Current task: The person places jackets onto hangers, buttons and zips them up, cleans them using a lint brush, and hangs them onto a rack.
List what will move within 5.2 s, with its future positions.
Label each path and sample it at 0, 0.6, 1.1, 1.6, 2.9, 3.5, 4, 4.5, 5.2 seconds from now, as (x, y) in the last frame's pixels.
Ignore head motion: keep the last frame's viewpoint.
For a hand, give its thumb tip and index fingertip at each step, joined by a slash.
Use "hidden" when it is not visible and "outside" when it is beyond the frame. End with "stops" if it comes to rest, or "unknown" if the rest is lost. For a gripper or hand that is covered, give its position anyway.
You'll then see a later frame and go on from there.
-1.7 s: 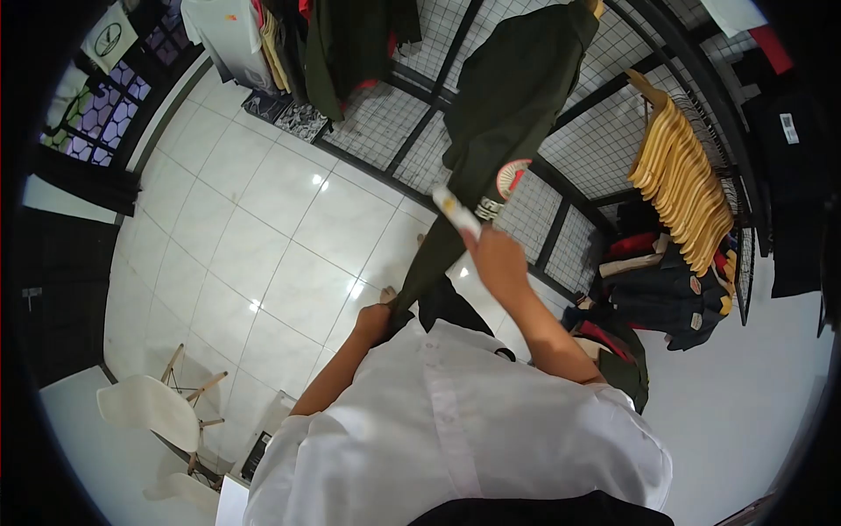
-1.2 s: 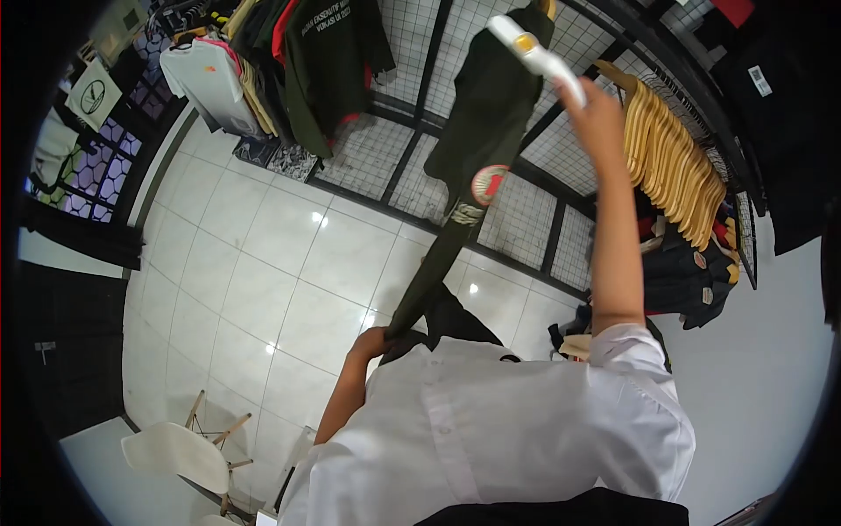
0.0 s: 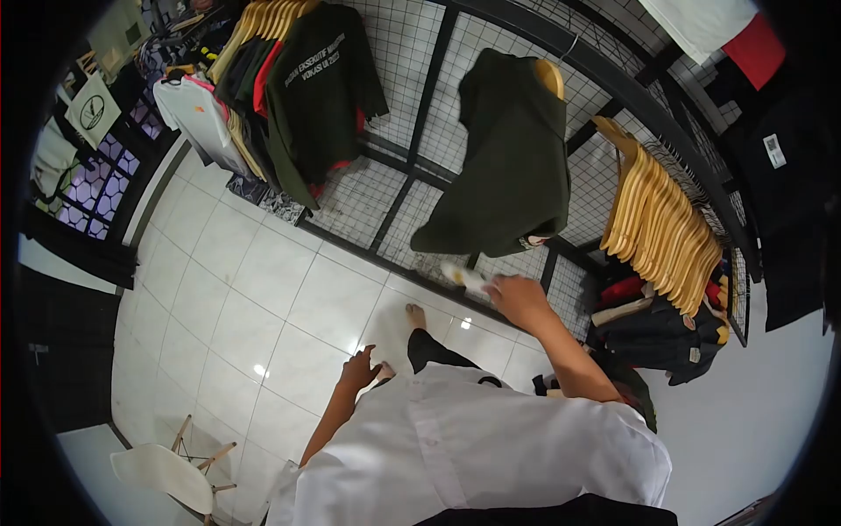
dark green button-up jacket: (506, 164) (506, 164) (499, 132) (503, 131) (491, 135) (508, 143) (492, 126) (503, 137) (500, 143)
white lint brush: (469, 280) (491, 215) (472, 181) (509, 226) (447, 203) (420, 199) (486, 167) (508, 152) (534, 198)
left hand: (381, 366)/(373, 344) (405, 237)/(398, 199) (455, 88)/(471, 68) (456, 87)/(473, 71) (422, 90)/(437, 79) (426, 109)/(441, 92) (420, 102)/(436, 88) (424, 105)/(440, 92) (415, 100)/(431, 82)
right hand: (495, 282)/(504, 284) (516, 240)/(519, 235) (504, 208)/(503, 205) (510, 226)/(512, 220) (452, 213)/(454, 209) (438, 217)/(444, 211) (516, 184)/(518, 184) (543, 166)/(551, 180) (578, 199)/(575, 202)

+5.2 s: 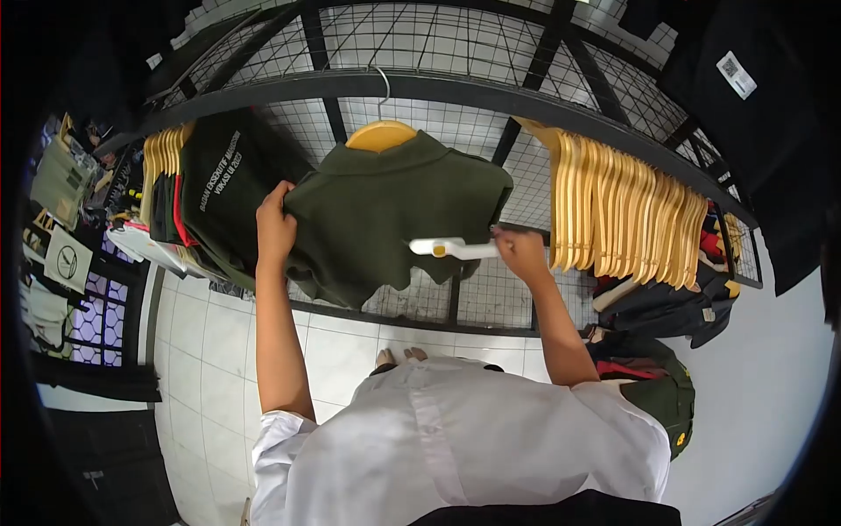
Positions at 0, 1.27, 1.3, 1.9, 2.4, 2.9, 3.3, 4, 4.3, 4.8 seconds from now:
dark green button-up jacket: (388, 210) (406, 218) (404, 221) (397, 210) (377, 239) (393, 220) (383, 223) (384, 224) (384, 225) (410, 215)
white lint brush: (451, 249) (500, 159) (498, 163) (302, 271) (386, 209) (446, 179) (406, 197) (435, 187) (445, 166) (390, 222)
left hand: (283, 213)/(289, 187) (321, 212)/(312, 204) (322, 213)/(313, 205) (302, 248)/(297, 242) (308, 251)/(303, 241) (317, 250)/(313, 244) (311, 254)/(308, 249) unknown
right hand: (501, 231)/(500, 233) (538, 201)/(524, 213) (535, 201)/(522, 213) (332, 301)/(355, 292) (391, 255)/(413, 261) (442, 229)/(443, 240) (413, 244)/(411, 255) (433, 232)/(426, 242) (446, 215)/(432, 226) (383, 262)/(367, 273)

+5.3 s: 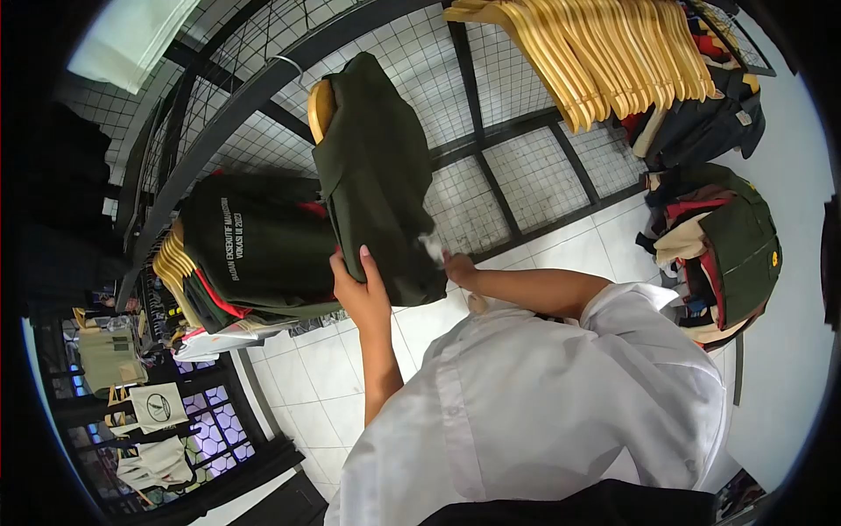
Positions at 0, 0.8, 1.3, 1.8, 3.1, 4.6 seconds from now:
dark green button-up jacket: (378, 184) (389, 180) (375, 183) (380, 181) (393, 177) (390, 214)
white lint brush: (434, 247) (436, 156) (470, 220) (396, 159) (508, 34) outside
left hand: (367, 247)/(350, 245) (382, 239)/(370, 235) (368, 242)/(355, 234) (373, 242)/(366, 235) (382, 251)/(377, 242) (473, 268)/(442, 234)
right hand: (440, 249)/(448, 268) (444, 180)/(431, 197) (468, 232)/(473, 230) (404, 180)/(401, 194) (619, 78)/(596, 67) (366, 158)/(350, 107)

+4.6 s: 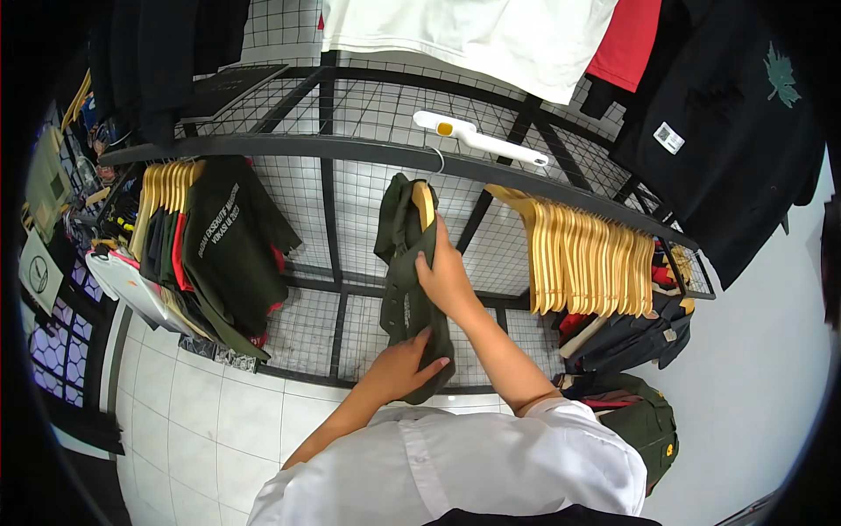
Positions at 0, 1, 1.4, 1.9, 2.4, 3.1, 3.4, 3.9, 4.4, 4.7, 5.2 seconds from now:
dark green button-up jacket: (414, 296) (407, 348) (385, 364) (379, 344) (354, 281) (258, 279) (254, 278) (251, 257) stops
wooden hanger: (423, 204) (393, 299) (396, 315) (373, 290) (282, 200) (199, 171) (188, 170) (191, 171) hidden hidden hidden
left hand: (446, 362)/(428, 333) (373, 273)/(376, 257) (377, 270)/(388, 273) (340, 271)/(336, 251) (216, 270)/(220, 260) (144, 268)/(151, 267) (150, 269)/(159, 269) (197, 283)/(207, 287) (474, 456)/(484, 458) (565, 503)/(570, 503) (652, 442)/(655, 443)
right hand: (423, 251)/(436, 214) (421, 323)/(423, 300) (422, 335)/(417, 313) (400, 313)/(397, 291) (301, 229)/(299, 208) (200, 199)/(210, 183) (185, 194)/(201, 175) (226, 240)/(236, 217) (536, 472)/(564, 472) outside (622, 490)/(632, 494)

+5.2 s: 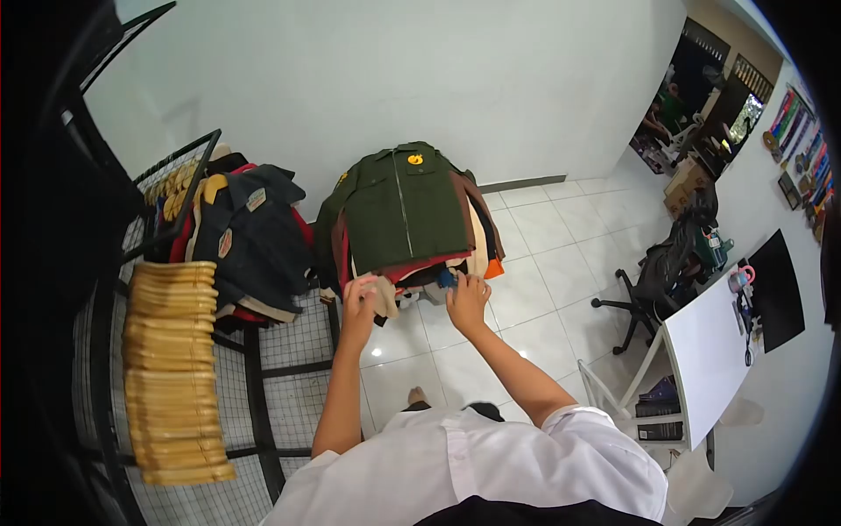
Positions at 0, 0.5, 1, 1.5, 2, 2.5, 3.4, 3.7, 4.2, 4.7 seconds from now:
green zip jacket with yellow emblem: (401, 210) (401, 210) (401, 210) (401, 210) (400, 211) (404, 202) (353, 193) (306, 343) outside outside
left hand: (373, 289)/(375, 279) (334, 214)/(336, 214) (369, 186)/(366, 184) (377, 156)/(369, 147) (362, 169)/(355, 161) (362, 164)/(365, 157) (275, 207)/(267, 199) (281, 428)/(267, 430) outside outside
right hand: (451, 290)/(459, 272) (443, 235)/(449, 234) (411, 181)/(413, 168) (417, 144)/(418, 136) (422, 149)/(422, 141) (440, 152)/(438, 143) (399, 94)/(383, 88) (313, 225)/(286, 230) (262, 512)/(245, 524) (192, 490)/(163, 480)

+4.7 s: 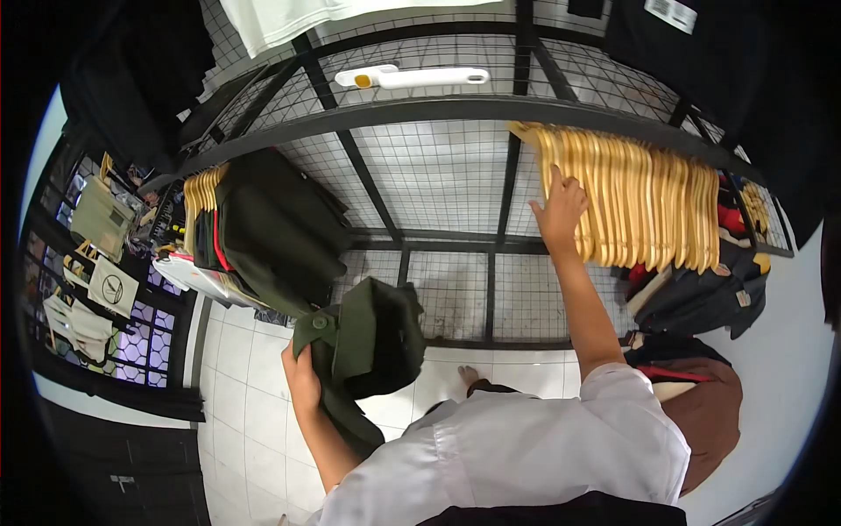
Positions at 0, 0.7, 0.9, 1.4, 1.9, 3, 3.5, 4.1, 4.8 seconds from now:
green zip jacket with yellow emblem: (357, 348) (318, 300) (318, 294) (325, 279) (328, 295) (329, 275) (348, 284) (349, 271) (357, 281)
wooden hanger: (541, 145) (514, 144) (499, 184) (480, 273) (467, 265) (344, 170) (311, 227) (318, 197) (374, 250)
left hand: (304, 342)/(314, 331) (264, 287)/(270, 282) (254, 273)/(259, 264) (271, 249)/(279, 239) (281, 258)/(283, 235) (295, 247)/(287, 218) (261, 296)/(260, 264) (275, 274)/(273, 244) (313, 280)/(314, 259)
right hand: (540, 200)/(556, 168) (520, 202)/(527, 188) (505, 245)/(507, 231) (488, 318)/(478, 320) (467, 303)/(455, 303) (382, 279)/(402, 261) (452, 210)/(439, 195) (435, 240)/(427, 224) (313, 215)/(309, 203)

